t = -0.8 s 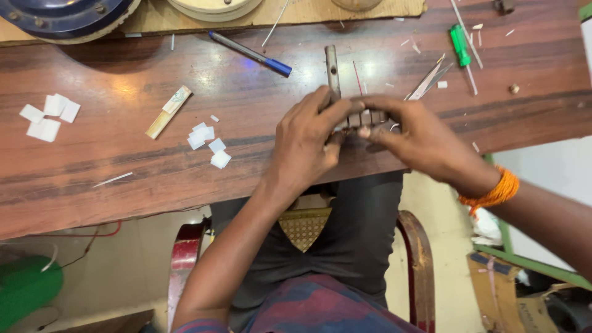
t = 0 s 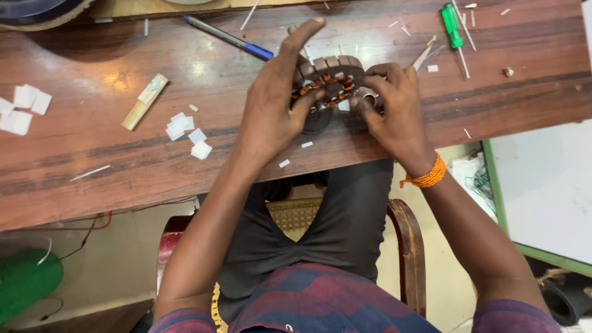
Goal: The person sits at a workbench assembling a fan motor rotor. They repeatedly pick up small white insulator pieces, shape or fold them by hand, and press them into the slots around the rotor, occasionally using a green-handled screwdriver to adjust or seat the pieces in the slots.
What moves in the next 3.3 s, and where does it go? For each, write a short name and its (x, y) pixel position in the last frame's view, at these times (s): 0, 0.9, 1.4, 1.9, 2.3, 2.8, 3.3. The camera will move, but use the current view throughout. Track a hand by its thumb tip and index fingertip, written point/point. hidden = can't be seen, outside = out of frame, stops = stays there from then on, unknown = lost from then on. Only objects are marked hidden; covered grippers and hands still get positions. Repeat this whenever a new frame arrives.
round slotted motor rotor with copper windings: (327, 81) (334, 87) (336, 85) (337, 84) (326, 82) (341, 87) (343, 83)
small white insulator piece: (344, 105) (354, 88) (347, 94) (340, 90) (341, 83) (341, 95) hidden
left hand: (321, 93)/(317, 21) (323, 105)/(329, 62) (322, 103)/(335, 70) (321, 101)/(336, 70) (330, 95)/(322, 56) (334, 98)/(326, 73) (342, 98)/(329, 69)
right hand: (357, 101)/(364, 85) (363, 88)/(368, 82) (358, 91)/(355, 89) (352, 91)/(353, 84) (350, 84)/(354, 75) (355, 95)/(358, 93) (355, 101)/(351, 95)

